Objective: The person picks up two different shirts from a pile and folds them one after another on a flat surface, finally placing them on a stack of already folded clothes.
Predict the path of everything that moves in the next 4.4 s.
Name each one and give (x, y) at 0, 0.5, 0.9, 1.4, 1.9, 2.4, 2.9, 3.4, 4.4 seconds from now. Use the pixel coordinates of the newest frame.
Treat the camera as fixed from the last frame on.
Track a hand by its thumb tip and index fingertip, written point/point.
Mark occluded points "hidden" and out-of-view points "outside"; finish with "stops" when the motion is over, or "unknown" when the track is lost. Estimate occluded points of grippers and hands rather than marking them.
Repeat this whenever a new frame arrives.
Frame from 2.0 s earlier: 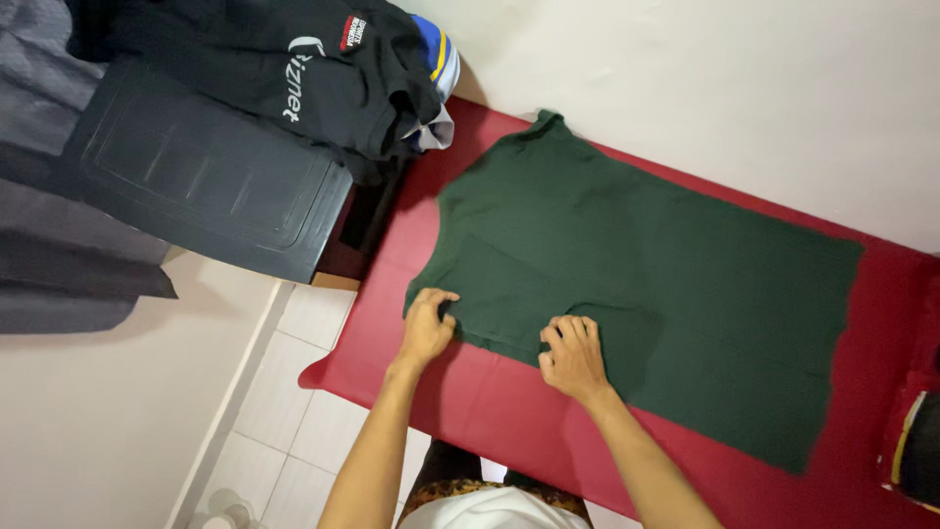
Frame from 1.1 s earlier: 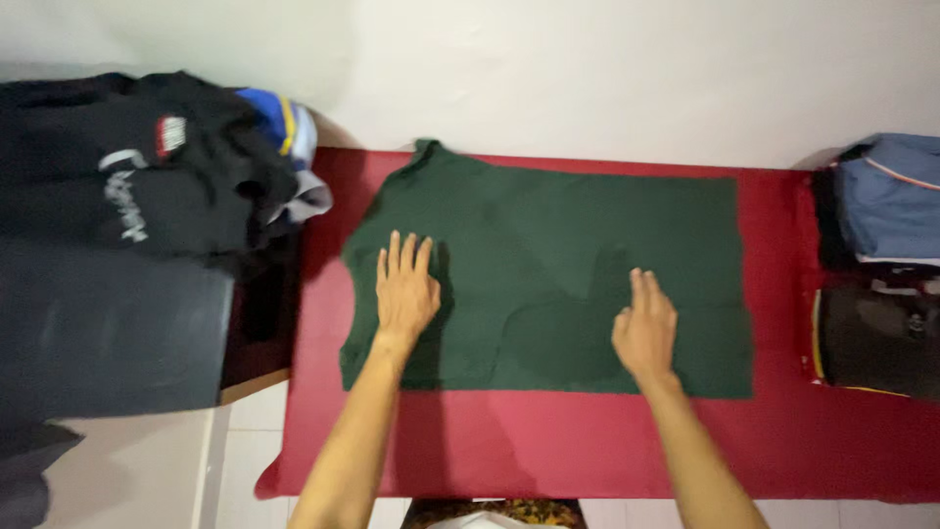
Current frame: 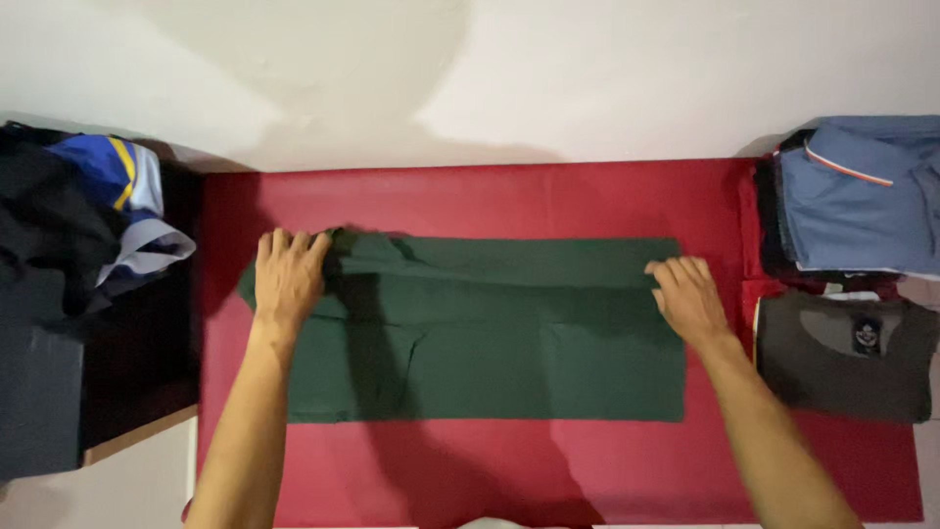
dark green T-shirt: (477, 329) (469, 343) (451, 348) (464, 347) (443, 342) (436, 339) (445, 344) (444, 348) (459, 352)
left hand: (314, 255)/(322, 242) (312, 331)/(327, 310) (308, 392)/(295, 334) (306, 381)/(290, 353) (302, 382)/(280, 368) (254, 397)/(256, 381) (277, 406)/(278, 410) (402, 378)/(417, 347) (382, 329)/(362, 293)
right hand: (655, 290)/(650, 268) (660, 344)/(651, 327) (628, 385)/(622, 360) (383, 333)/(392, 301) (364, 336)/(354, 320) (386, 361)/(373, 336) (408, 388)/(395, 382) (488, 373)/(485, 365) (518, 329)/(533, 290)

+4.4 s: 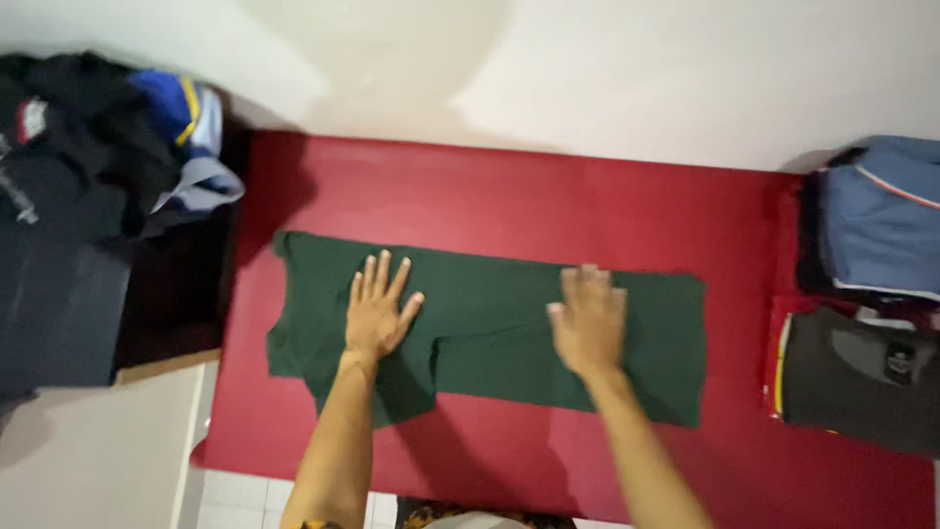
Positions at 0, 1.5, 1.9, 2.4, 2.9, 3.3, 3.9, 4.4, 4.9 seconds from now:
dark green T-shirt: (492, 326) (457, 311) (460, 321) (451, 314) (480, 323) (492, 326) (478, 328) (497, 335) (472, 317)
left hand: (418, 295)/(400, 257) (299, 396)/(322, 386) (286, 304)/(292, 297) (299, 270)/(294, 253) (343, 290)/(333, 251) (511, 294)/(511, 278) (664, 290)/(668, 270) (714, 254)/(695, 249) (426, 254)/(432, 239)
right hand: (554, 309)/(574, 272) (412, 379)/(391, 361) (415, 301)/(429, 300) (391, 265)/(411, 248) (426, 295)/(449, 261) (661, 359)/(715, 353) (675, 359)/(688, 355) (701, 347)/(707, 350) (408, 337)/(429, 332)

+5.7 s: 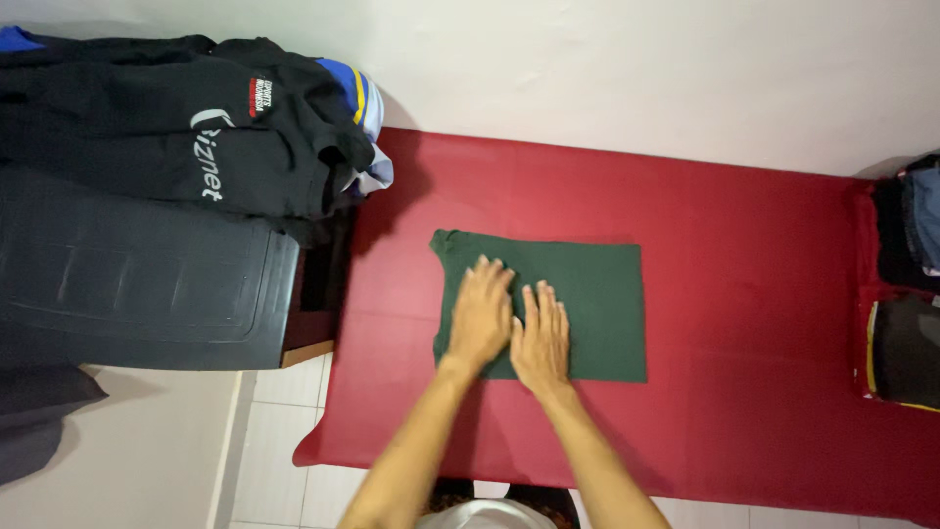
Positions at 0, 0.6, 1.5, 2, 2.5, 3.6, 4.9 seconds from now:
dark green T-shirt: (543, 309) (543, 309) (543, 309) (537, 326) (583, 317) (566, 308) (602, 308)
left hand: (506, 297)/(508, 271) (525, 297)/(521, 261) (553, 332)/(553, 293) (659, 291)/(625, 286) (687, 258)/(667, 260) (587, 289)/(594, 257) (518, 348)/(536, 342)
right hand: (518, 322)/(525, 295) (541, 299)/(554, 260) (567, 354)/(586, 313) (625, 347)/(651, 340) (671, 332)/(691, 321) (556, 323)/(614, 287) (636, 378)/(618, 343)

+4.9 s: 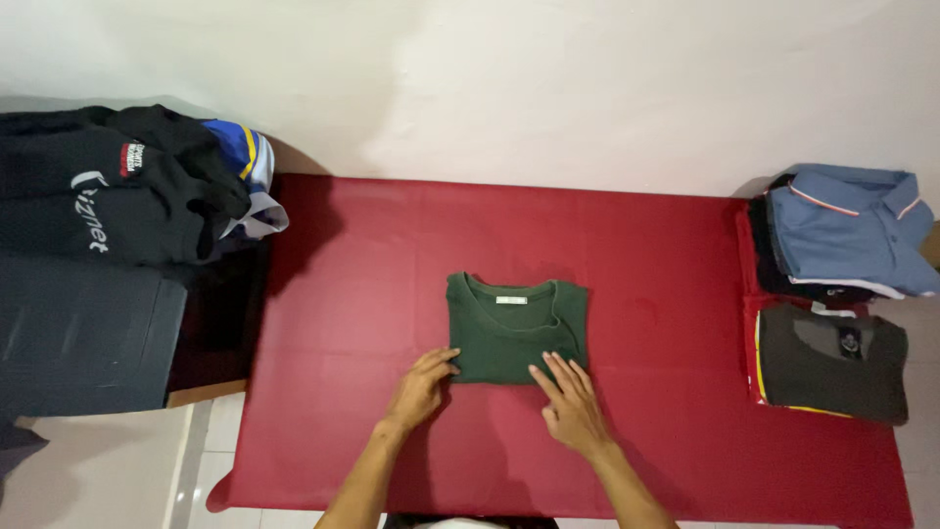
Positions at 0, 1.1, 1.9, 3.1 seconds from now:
dark green T-shirt: (519, 332) (532, 329) (593, 350) (869, 381)
left hand: (441, 376)/(457, 370) (475, 286)/(450, 280) (557, 318)/(527, 303) (815, 371)/(785, 323)
right hand: (555, 398)/(532, 365) (605, 281)/(612, 272) (644, 335)/(652, 319) (921, 376)/outside

